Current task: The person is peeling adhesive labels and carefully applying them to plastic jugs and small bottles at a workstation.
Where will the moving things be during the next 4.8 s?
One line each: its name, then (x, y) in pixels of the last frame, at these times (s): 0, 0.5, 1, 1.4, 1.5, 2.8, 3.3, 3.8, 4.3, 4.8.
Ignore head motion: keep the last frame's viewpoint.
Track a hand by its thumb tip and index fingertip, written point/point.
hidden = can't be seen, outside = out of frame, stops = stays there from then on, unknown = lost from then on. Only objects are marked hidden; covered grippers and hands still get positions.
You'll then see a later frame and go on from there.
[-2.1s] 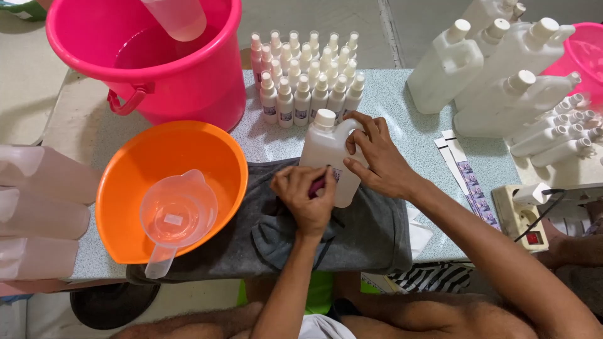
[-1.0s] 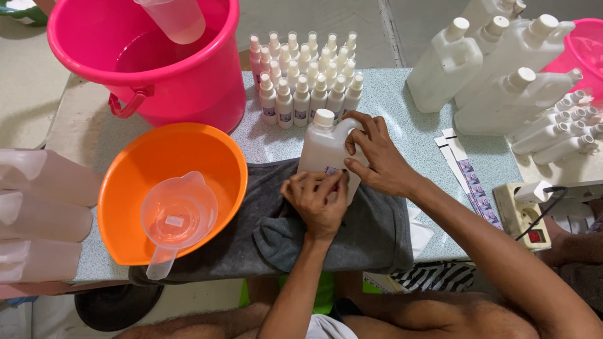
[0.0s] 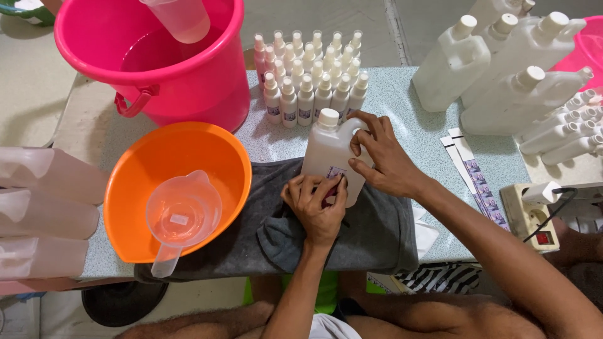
translucent plastic jug with white cap and purple label: (335, 159) (334, 161) (335, 162) (334, 162) (334, 162) (333, 175) (334, 181) stops
pink and gray cloth: (289, 235) (288, 237) (293, 233) (312, 238) (311, 239) (299, 239) stops
left hand: (340, 178)/(340, 179) (337, 184)/(336, 187) (322, 184)/(319, 190) (303, 201)/(298, 201) (307, 204)/(303, 202) (332, 137)/(299, 143) (336, 145)/(301, 156) (340, 153)/(295, 164) (349, 152)/(303, 163) (339, 148)/(307, 158)
right hand: (352, 159)/(359, 155) (352, 160)/(360, 157) (350, 161)/(361, 158) (352, 161)/(359, 157) (352, 161)/(359, 157) (356, 149)/(337, 135) (359, 159)/(342, 148) stops

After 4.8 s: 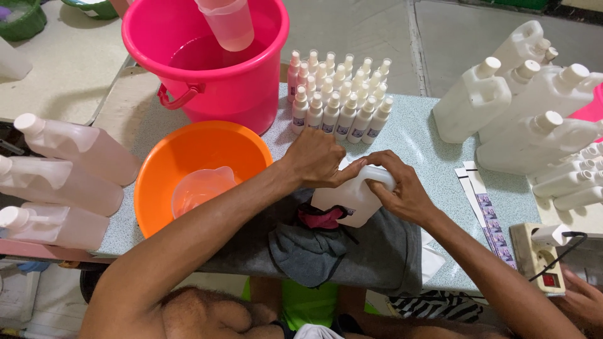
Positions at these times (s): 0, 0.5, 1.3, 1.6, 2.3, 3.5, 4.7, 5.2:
pink and gray cloth: (310, 245) (310, 245) (310, 245) (310, 245) (325, 237) (320, 207) (299, 239) (293, 244)
left hand: (361, 162)/(328, 168) (354, 157)/(333, 161) (348, 129)/(317, 146) (334, 142)/(324, 143) (330, 207)/(324, 211) (318, 161)/(330, 147) (327, 189)/(334, 180) (298, 216)/(302, 212)
right hand: (369, 178)/(361, 167) (377, 174)/(366, 166) (377, 169)/(365, 157) (377, 168)/(367, 157) (380, 168)/(362, 154) (376, 179)/(365, 176) (372, 177)/(359, 178) (375, 177)/(360, 178)

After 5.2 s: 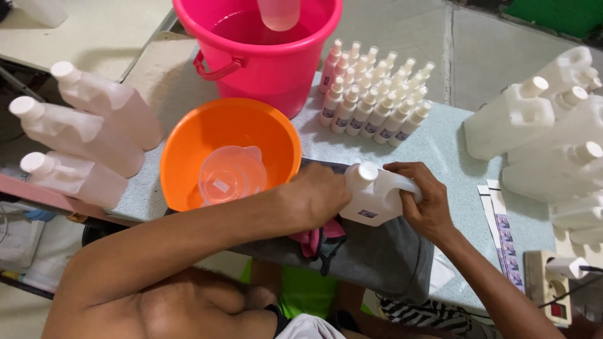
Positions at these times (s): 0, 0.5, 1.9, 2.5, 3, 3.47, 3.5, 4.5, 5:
translucent plastic jug with white cap and purple label: (376, 197) (383, 204) (370, 183) (363, 186) (367, 184) (355, 186) (355, 186) (375, 158) (354, 162)
pink and gray cloth: (318, 235) (316, 223) stops
left hand: (321, 207)/(326, 204) (379, 186)/(401, 167) (392, 161)/(396, 154) (430, 123)/(419, 128) (395, 153)/(377, 136) (398, 140)/(389, 141) (397, 141)/(391, 142) (408, 109)/(387, 126) (334, 133)/(346, 117)
right hand: (408, 181)/(392, 180) (410, 183)/(399, 170) (367, 208)/(379, 174) (353, 207)/(369, 176) (346, 194)/(374, 176) (340, 201)/(361, 178) (340, 201)/(360, 174) (389, 176)/(360, 147) (348, 187)/(373, 167)

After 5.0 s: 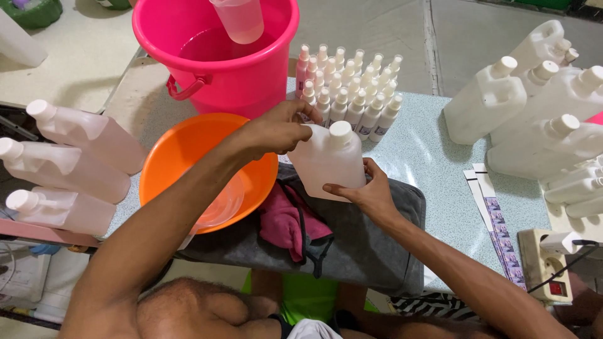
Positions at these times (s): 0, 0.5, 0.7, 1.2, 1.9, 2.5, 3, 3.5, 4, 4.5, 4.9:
left hand: (303, 137)/(315, 120) (298, 150)/(313, 143) (304, 149)/(315, 145) (309, 161)/(310, 156) (300, 154)/(306, 146) (299, 155)/(303, 146) (298, 154)/(304, 144) stops
right hand: (326, 188)/(350, 165) (325, 194)/(348, 165) (329, 196)/(348, 158) (323, 192)/(347, 145) (313, 187)/(338, 141) (316, 188)/(339, 142) stops

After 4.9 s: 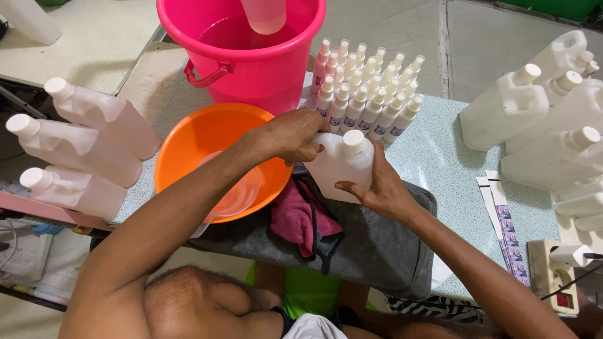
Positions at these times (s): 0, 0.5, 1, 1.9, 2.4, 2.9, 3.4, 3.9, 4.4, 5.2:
left hand: (319, 146)/(324, 138) (319, 147)/(325, 140) (319, 148)/(326, 138) (314, 145)/(323, 139) (315, 145)/(323, 140) (315, 146)/(323, 137) (317, 147)/(320, 142) (322, 157)/(324, 149) stops
right hand: (337, 187)/(360, 141) (336, 186)/(360, 142) (336, 187)/(360, 142) (338, 192)/(358, 148) (339, 191)/(357, 148) (338, 192)/(357, 148) (332, 189)/(359, 148) (334, 190)/(360, 148) (334, 190)/(359, 147) (339, 199)/(357, 157)

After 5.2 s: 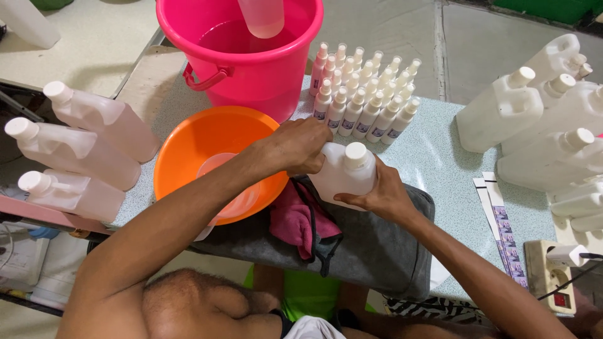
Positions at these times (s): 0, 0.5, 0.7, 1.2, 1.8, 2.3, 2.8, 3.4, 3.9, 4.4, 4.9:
translucent plastic jug with white cap and purple label: (343, 175) (341, 173) (338, 174) (343, 178) (344, 176) (341, 177) (341, 175) (348, 181) (356, 183) (355, 192) (347, 209)
left hand: (316, 161)/(320, 152) (314, 158)/(319, 150) (306, 155)/(315, 151) (316, 160)/(323, 152) (318, 162)/(326, 149) (317, 162)/(320, 151) (317, 161)/(321, 154) (325, 161)/(332, 155) (345, 178)/(354, 165) (342, 236)/(371, 204) (351, 293)/(365, 273)
right hand: (337, 201)/(355, 159) (341, 207)/(354, 176) (333, 199)/(348, 165) (339, 202)/(351, 166) (348, 210)/(353, 179) (338, 200)/(349, 167) (346, 209)/(350, 180) (341, 200)/(354, 157) (359, 206)/(361, 160) (376, 215)/(361, 173) (377, 206)/(350, 188)

